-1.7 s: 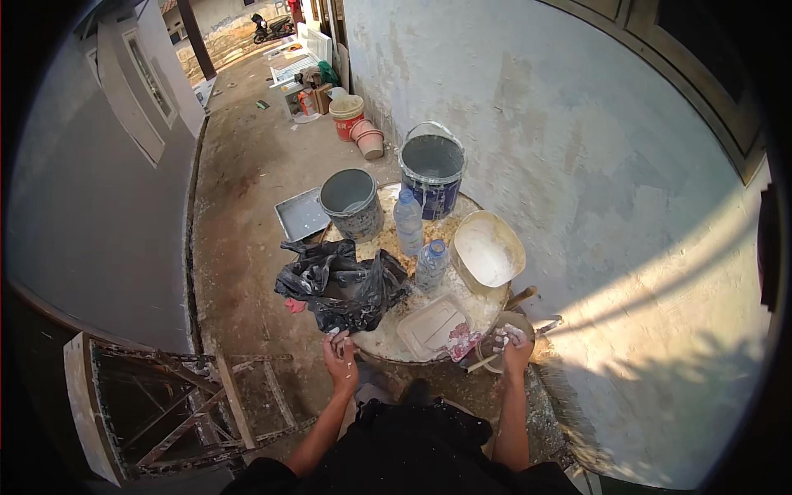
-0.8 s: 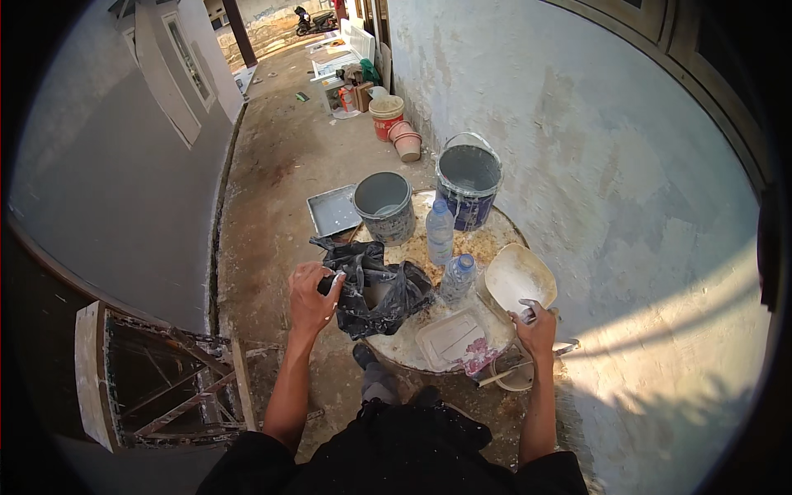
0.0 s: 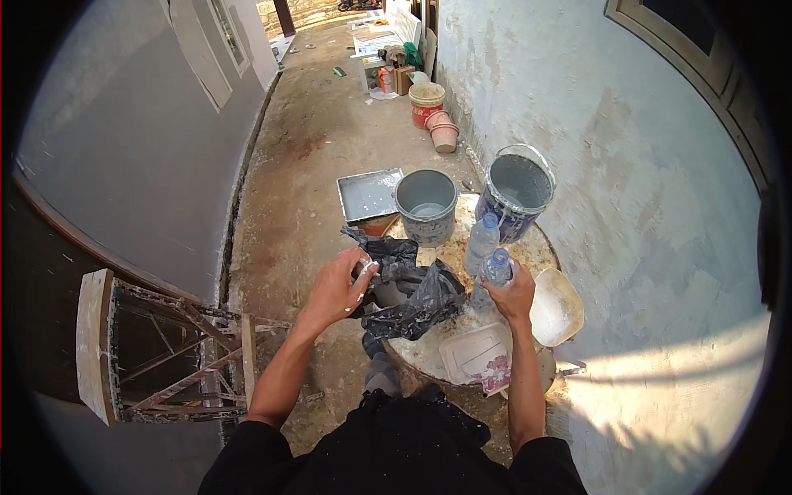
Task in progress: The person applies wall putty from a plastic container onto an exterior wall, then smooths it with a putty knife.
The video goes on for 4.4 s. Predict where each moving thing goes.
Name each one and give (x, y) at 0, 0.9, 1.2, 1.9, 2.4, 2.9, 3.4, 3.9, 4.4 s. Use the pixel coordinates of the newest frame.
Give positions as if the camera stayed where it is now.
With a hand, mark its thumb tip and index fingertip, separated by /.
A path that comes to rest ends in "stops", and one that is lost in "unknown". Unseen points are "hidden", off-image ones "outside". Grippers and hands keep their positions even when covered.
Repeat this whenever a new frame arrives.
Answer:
black plastic bag of powder: (408, 301) (412, 305) (428, 314) (458, 300) (521, 303) (530, 313) (523, 310) (532, 312) (538, 303)
left hand: (373, 270)/(364, 269) (390, 251)/(371, 254) (399, 231)/(384, 248) (502, 215)/(479, 250) (689, 211)/(664, 225) (664, 227)/(648, 233) (643, 231)/(628, 236) (635, 223)/(619, 225) (632, 209)/(617, 212)
right hand: (486, 281)/(505, 260) (495, 299)/(526, 275) (480, 346)/(500, 333) (451, 346)/(473, 319) (510, 337)/(484, 308) (489, 359)/(473, 333) (443, 359)/(434, 346) (459, 356)/(457, 351) (456, 345)/(454, 340)

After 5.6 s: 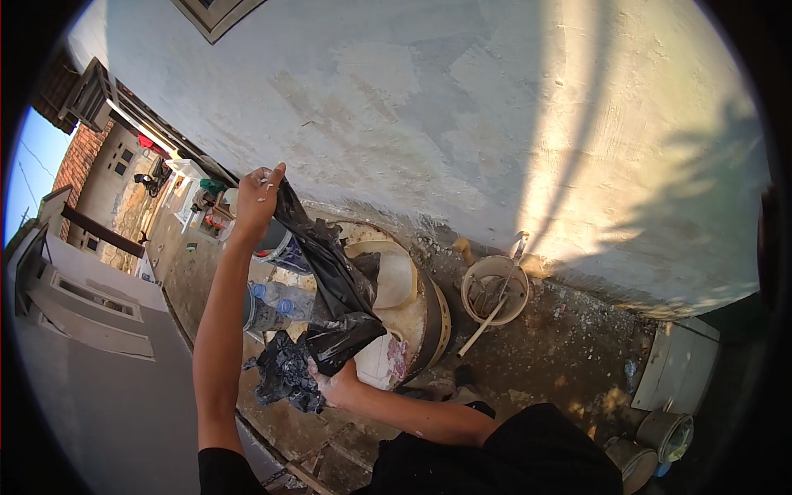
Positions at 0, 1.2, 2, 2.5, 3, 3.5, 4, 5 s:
black plastic bag of powder: (334, 285) (331, 288) (334, 288) (326, 292) (318, 300) (299, 323) (292, 319) (273, 365)
left hand: (279, 168)/(276, 186) (278, 170)/(276, 188) (278, 169)/(276, 187) (271, 167)/(269, 186) (235, 202)/(240, 216) (207, 231)/(214, 247) (183, 259)/(193, 273) (189, 360)/(202, 369)
right hand: (320, 350)/(315, 350) (327, 345)/(319, 346) (341, 351)/(325, 350) (339, 355)/(326, 352) (357, 368)/(345, 367) (364, 366)/(348, 370) (372, 286)/(391, 264) (288, 261)/(295, 258)

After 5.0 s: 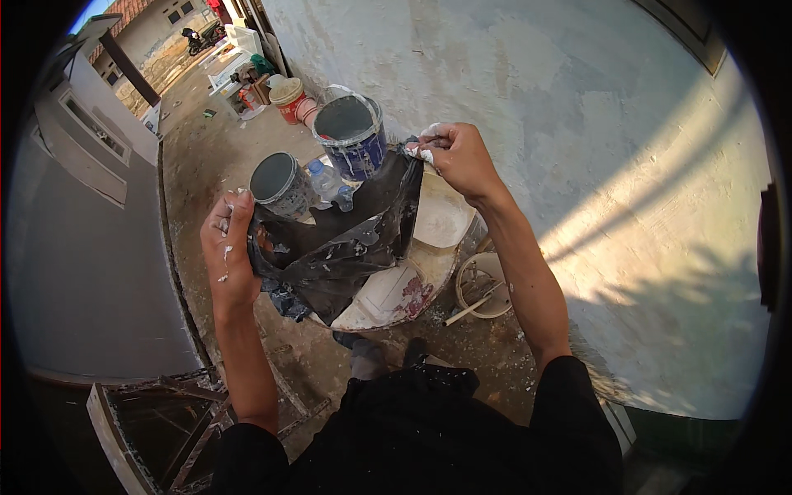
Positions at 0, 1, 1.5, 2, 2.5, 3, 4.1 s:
black plastic bag of powder: (340, 245) (245, 265) (273, 273) (282, 277) (291, 260) stops
left hand: (243, 192)/(250, 212) (169, 224)/(175, 239) (206, 260)/(214, 271) (269, 305)/(246, 283) (263, 248)/(252, 255) (348, 314)/(342, 317) (365, 294)/(364, 295)
right hand: (410, 150)/(414, 151) (271, 211)/(282, 210) (331, 248)/(336, 239) (473, 281)/(471, 271) (479, 247)/(483, 240) (396, 217)/(409, 198) (471, 228)/(474, 226)

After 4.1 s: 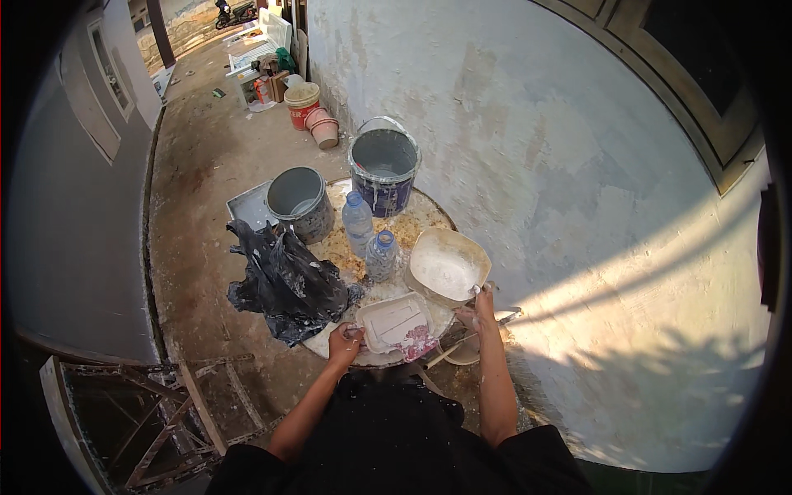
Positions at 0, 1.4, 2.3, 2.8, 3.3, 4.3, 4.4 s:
cream plastic tub: (448, 265) (466, 271) (456, 267) stops
shallow rectangular plastic tray: (395, 324) (416, 311) stops
left hand: (363, 330)/(361, 330) (385, 313)/(384, 314) (389, 310)/(387, 311) stops
right hand: (474, 286)/(475, 283) (492, 290)/(511, 236) (461, 299)/(478, 241) (463, 299)/(476, 240) (460, 300)/(477, 244) (470, 301)/(481, 242) (469, 303)/(477, 245)

